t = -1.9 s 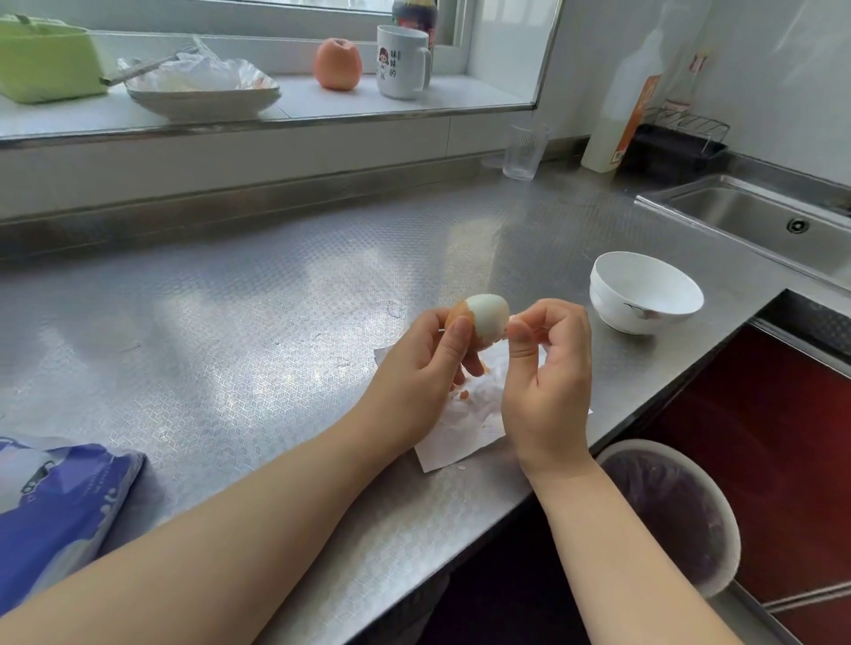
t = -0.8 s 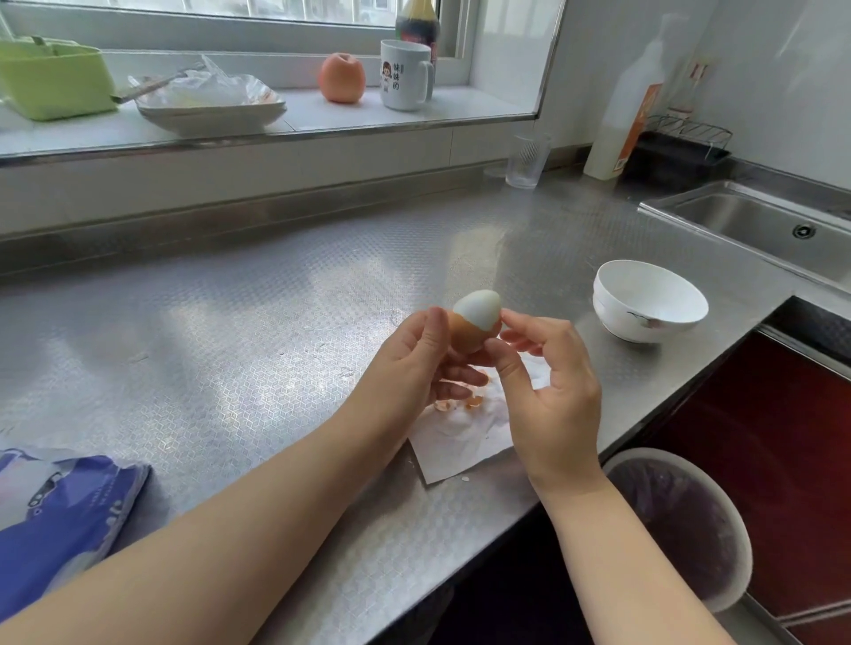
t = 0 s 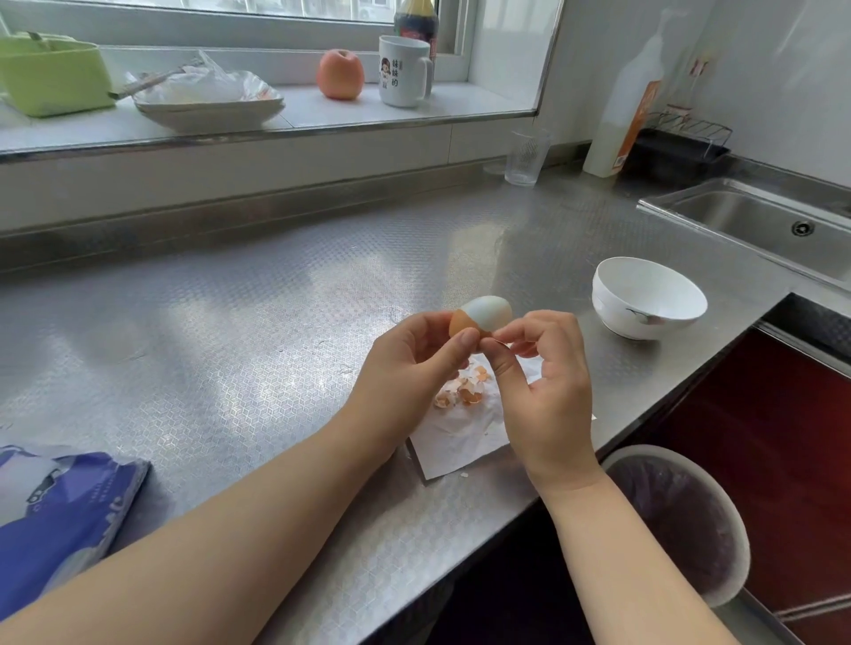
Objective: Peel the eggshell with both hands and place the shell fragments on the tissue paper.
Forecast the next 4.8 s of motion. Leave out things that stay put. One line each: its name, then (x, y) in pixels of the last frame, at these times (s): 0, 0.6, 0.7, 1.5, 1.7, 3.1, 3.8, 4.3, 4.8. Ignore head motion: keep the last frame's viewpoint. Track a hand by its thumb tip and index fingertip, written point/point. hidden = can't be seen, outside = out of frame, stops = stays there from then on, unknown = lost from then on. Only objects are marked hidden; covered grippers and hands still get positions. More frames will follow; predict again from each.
boiled egg: (481, 318) (462, 305) (456, 302) (476, 312) (480, 313) (485, 316) (472, 313) (442, 289) (482, 310)
left hand: (473, 333)/(473, 322) (444, 309)/(469, 318) (435, 305)/(467, 316) (474, 332)/(482, 329) (476, 328)/(483, 328) (475, 335)/(475, 326) (455, 321)/(474, 329) (420, 295)/(457, 308) (466, 319)/(481, 337)
right hand: (489, 337)/(498, 338) (516, 327)/(518, 317) (508, 328)/(497, 321) (488, 339)/(499, 319) (482, 342)/(496, 329) (489, 340)/(494, 318) (509, 332)/(513, 335) (492, 338)/(470, 343) (481, 337)/(483, 316)

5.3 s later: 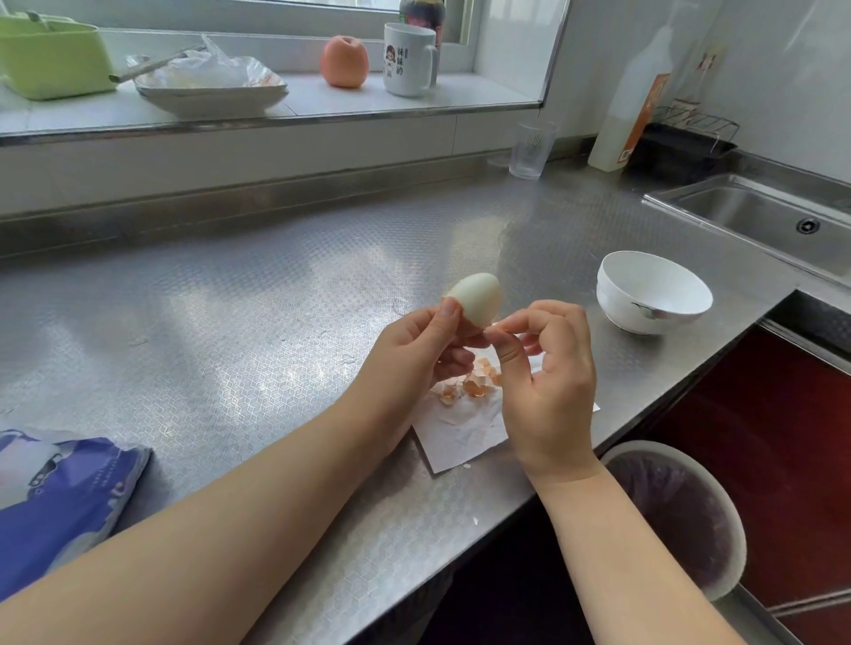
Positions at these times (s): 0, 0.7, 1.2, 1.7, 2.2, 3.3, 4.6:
boiled egg: (473, 302) (459, 289) (506, 315) (513, 312) (488, 320) (473, 327) (461, 320)
left hand: (456, 303)/(481, 329) (437, 293)/(472, 304) (469, 315)/(468, 293) (488, 349)/(475, 302) (506, 367)/(479, 288) (482, 351)/(476, 294) (464, 347)/(465, 298)
right hand: (497, 323)/(502, 327) (516, 323)/(507, 293) (497, 313)/(501, 301) (510, 314)/(510, 299) (493, 318)/(504, 308) (496, 325)/(499, 313) (513, 323)/(511, 314)

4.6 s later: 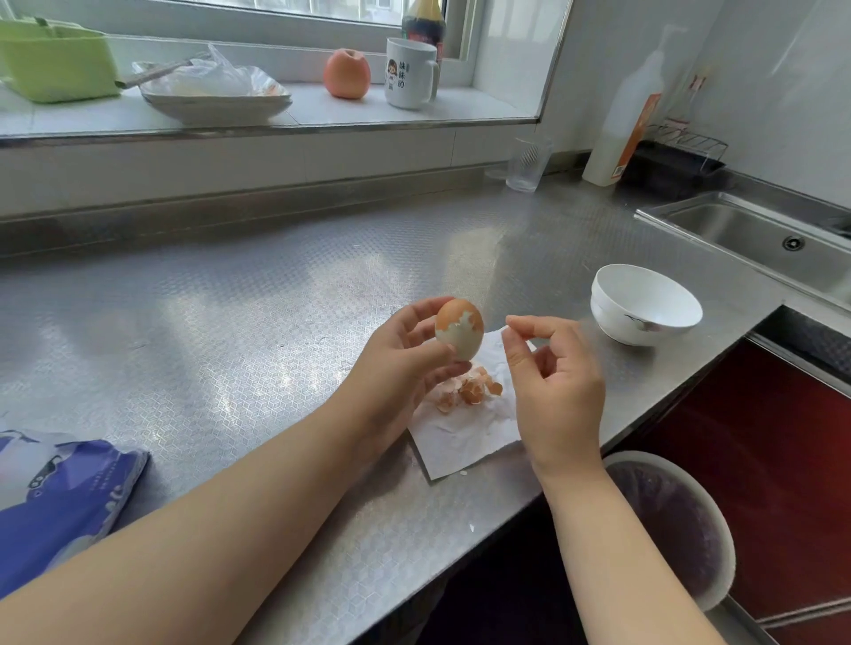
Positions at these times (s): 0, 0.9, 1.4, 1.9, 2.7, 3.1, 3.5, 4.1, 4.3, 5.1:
boiled egg: (459, 328) (463, 337) (445, 322) (467, 336) (464, 331) (453, 323) (470, 331) (475, 339) (475, 339) (465, 339)
left hand: (462, 355)/(463, 308) (464, 338)/(470, 311) (441, 317)/(452, 293) (478, 337)/(474, 310) (477, 342)/(472, 308) (448, 325)/(457, 302) (466, 338)/(472, 313) (476, 348)/(480, 318) (474, 350)/(482, 319) (472, 348)/(473, 315)
right hand: (510, 333)/(508, 324) (500, 333)/(494, 333) (508, 337)/(494, 323) (483, 337)/(489, 324) (514, 331)/(503, 333) (510, 342)/(491, 318) (475, 341)/(493, 316) (505, 329)/(505, 327) (499, 332)/(503, 324) (514, 333)/(509, 336)

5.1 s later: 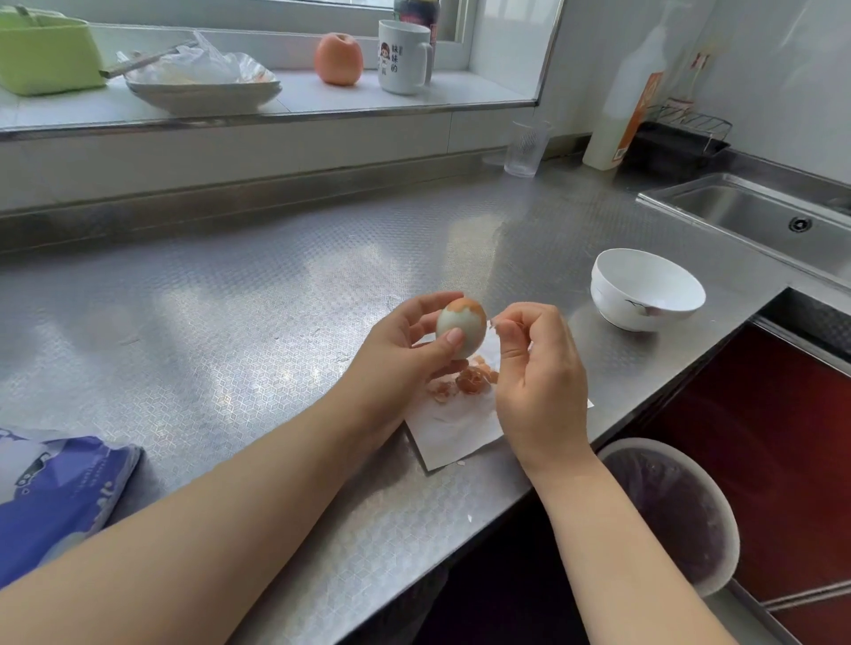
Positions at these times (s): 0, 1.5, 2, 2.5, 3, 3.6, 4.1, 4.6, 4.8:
left hand: (468, 336)/(469, 303) (471, 340)/(480, 303) (454, 330)/(461, 296) (471, 345)/(462, 283) (484, 351)/(482, 292) (471, 342)/(469, 285) (476, 344)/(475, 301) (476, 342)/(468, 302) (480, 342)/(472, 293)
right hand: (511, 321)/(506, 324) (510, 318)/(500, 317) (510, 319)/(500, 319) (518, 327)/(490, 308) (474, 320)/(485, 311) (505, 312)/(502, 320) (501, 309)/(496, 324) (530, 305)/(522, 311) (512, 328)/(516, 325)

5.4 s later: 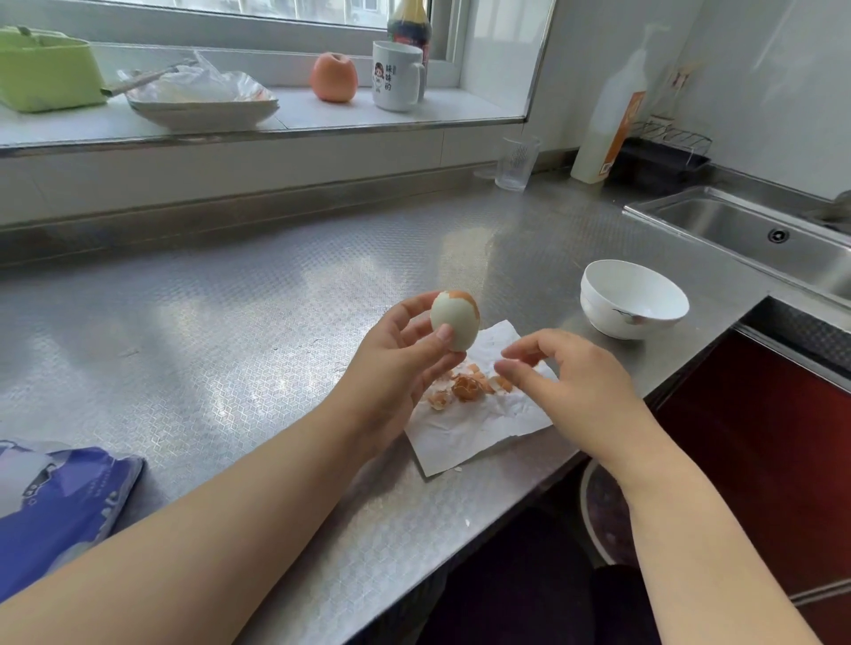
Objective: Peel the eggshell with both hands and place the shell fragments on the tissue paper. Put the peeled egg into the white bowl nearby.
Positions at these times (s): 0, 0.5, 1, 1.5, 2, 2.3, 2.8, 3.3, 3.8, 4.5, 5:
boiled egg: (455, 321) (456, 326) (459, 330) (475, 334) (465, 327) (452, 321) (480, 324) (478, 335) (464, 313) (503, 325) (653, 270)
left hand: (452, 332)/(452, 299) (449, 334)/(453, 304) (447, 336)/(455, 313) (477, 347)/(489, 318) (452, 321)/(477, 319) (435, 305)/(473, 317) (470, 332)/(490, 305) (471, 339)/(485, 328) (457, 322)/(470, 310) (517, 341)/(497, 315) (603, 258)/(598, 264)
right hand: (501, 361)/(500, 359) (503, 398)/(524, 392) (517, 390)/(526, 413) (478, 328)/(477, 312) (520, 318)/(524, 299) (509, 324)/(507, 308) (462, 350)/(478, 295) (486, 325)/(489, 307) (525, 280)/(514, 290) (509, 323)/(543, 284) (663, 260)/(682, 248)

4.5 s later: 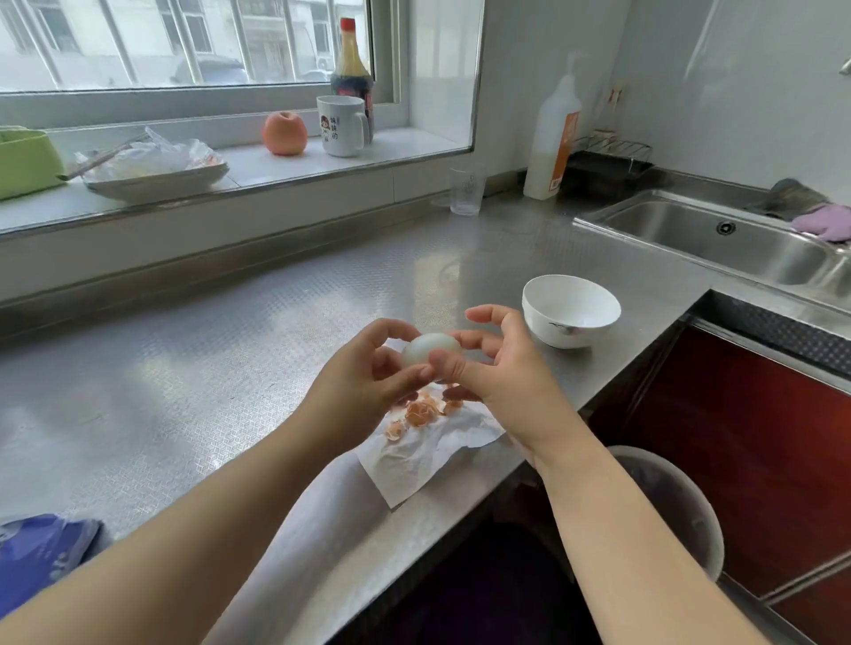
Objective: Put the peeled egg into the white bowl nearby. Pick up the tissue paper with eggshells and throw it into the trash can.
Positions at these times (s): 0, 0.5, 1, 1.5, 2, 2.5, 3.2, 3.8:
boiled egg: (431, 352) (574, 284) (551, 308) (560, 306) stops
white tissue paper: (423, 436) (423, 436) (423, 436) (423, 436) (425, 416) (426, 414) (424, 403) (645, 406)
left hand: (439, 368)/(424, 344) (516, 281)/(514, 287) (410, 346)/(423, 347) (352, 393)/(336, 388) (347, 387)/(357, 380) (359, 414)/(370, 401) (404, 393)/(405, 362) (635, 368)/(637, 397)
right hand: (431, 352)/(465, 311) (577, 275)/(598, 261) (548, 304)/(570, 286) (496, 388)/(517, 386) (491, 387)/(492, 374) (518, 401)/(464, 369) (434, 408)/(433, 352) (608, 407)/(617, 380)

